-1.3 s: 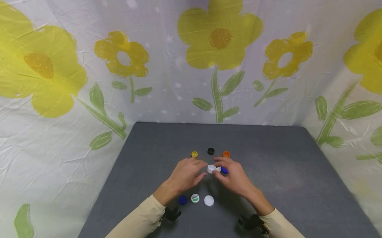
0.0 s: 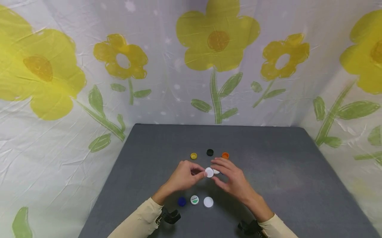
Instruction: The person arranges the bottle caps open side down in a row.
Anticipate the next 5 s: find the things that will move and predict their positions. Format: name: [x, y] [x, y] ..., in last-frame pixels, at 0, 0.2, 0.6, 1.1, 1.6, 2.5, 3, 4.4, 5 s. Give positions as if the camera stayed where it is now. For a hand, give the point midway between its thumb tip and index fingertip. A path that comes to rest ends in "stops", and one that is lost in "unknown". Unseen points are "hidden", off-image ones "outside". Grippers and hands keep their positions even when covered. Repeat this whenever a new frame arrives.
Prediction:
small white bottle cap: [209, 173] [210, 173] [217, 175] [225, 188] [224, 199] [224, 204] stops
left hand: [203, 174] [205, 174] [211, 176] [219, 188] [217, 199] [216, 204] [209, 187] [208, 171] [209, 170]
right hand: [208, 173] [209, 173] [215, 176] [222, 188] [222, 199] [221, 203] [226, 184] [215, 168] [213, 169]

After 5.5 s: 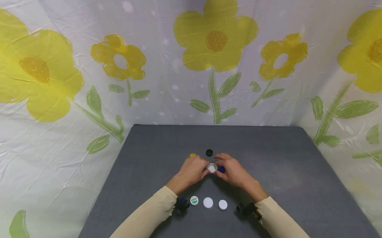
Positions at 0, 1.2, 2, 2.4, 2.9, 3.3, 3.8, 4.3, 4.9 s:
white bottle cap: [212, 168] [203, 164] [199, 163] [197, 160] [187, 166] [183, 173] [181, 179] [182, 182] [182, 184]
left hand: [206, 169] [197, 165] [192, 164] [190, 160] [182, 167] [177, 173] [176, 180] [175, 183] [173, 177]
right hand: [211, 168] [205, 165] [199, 164] [196, 162] [187, 167] [183, 174] [182, 181] [182, 183] [183, 175]

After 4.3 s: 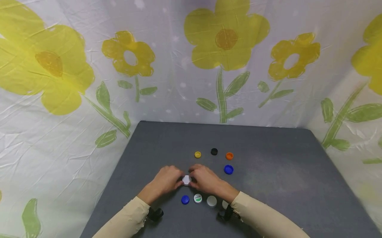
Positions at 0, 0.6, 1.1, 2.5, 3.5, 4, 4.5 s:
yellow bottle cap: [198, 155] [198, 155] [198, 155] [198, 155] [203, 158] stops
left hand: [180, 180] [178, 174] [183, 155] [192, 155] [197, 158] stops
right hand: [186, 181] [188, 172] [197, 153] [197, 154] [201, 158] stops

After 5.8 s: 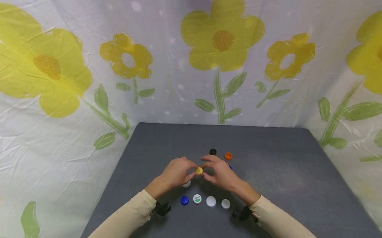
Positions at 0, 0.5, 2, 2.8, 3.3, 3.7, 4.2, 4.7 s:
yellow bottle cap: [199, 171] [198, 179] [198, 183] stops
large blue bottle cap: [230, 168] [230, 168] [230, 168] [230, 168] [228, 168] [225, 164] [221, 161] [214, 161]
left hand: [195, 171] [192, 180] [204, 163] [219, 168] [220, 169] [217, 165] [214, 162] [208, 161]
right hand: [198, 171] [197, 178] [219, 158] [228, 168] [225, 167] [222, 163] [218, 162] [216, 161]

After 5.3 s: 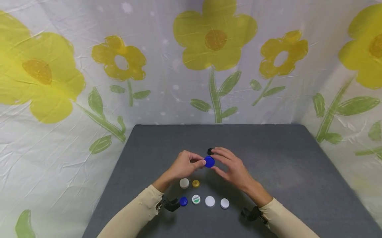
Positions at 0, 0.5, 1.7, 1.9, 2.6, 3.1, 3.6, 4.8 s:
large blue bottle cap: [209, 161] [210, 161] [210, 180] [210, 182] stops
left hand: [202, 162] [204, 160] [204, 181] [204, 183] [202, 179] [200, 160] [202, 151] [206, 152]
right hand: [208, 162] [209, 161] [208, 180] [208, 182] [210, 179] [214, 157] [211, 149] [210, 151]

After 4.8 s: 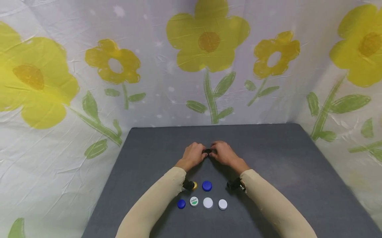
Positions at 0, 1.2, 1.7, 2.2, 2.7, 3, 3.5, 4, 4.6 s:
black bottle cap: [208, 151] [210, 155] [211, 161] [209, 161] [208, 161] [208, 163] [213, 161] [217, 164] [220, 175]
left hand: [203, 153] [206, 155] [205, 161] [204, 162] [202, 162] [202, 164] [206, 161] [212, 165] [215, 176]
right hand: [206, 152] [209, 155] [210, 161] [212, 160] [210, 162] [208, 163] [212, 163] [216, 165] [219, 175]

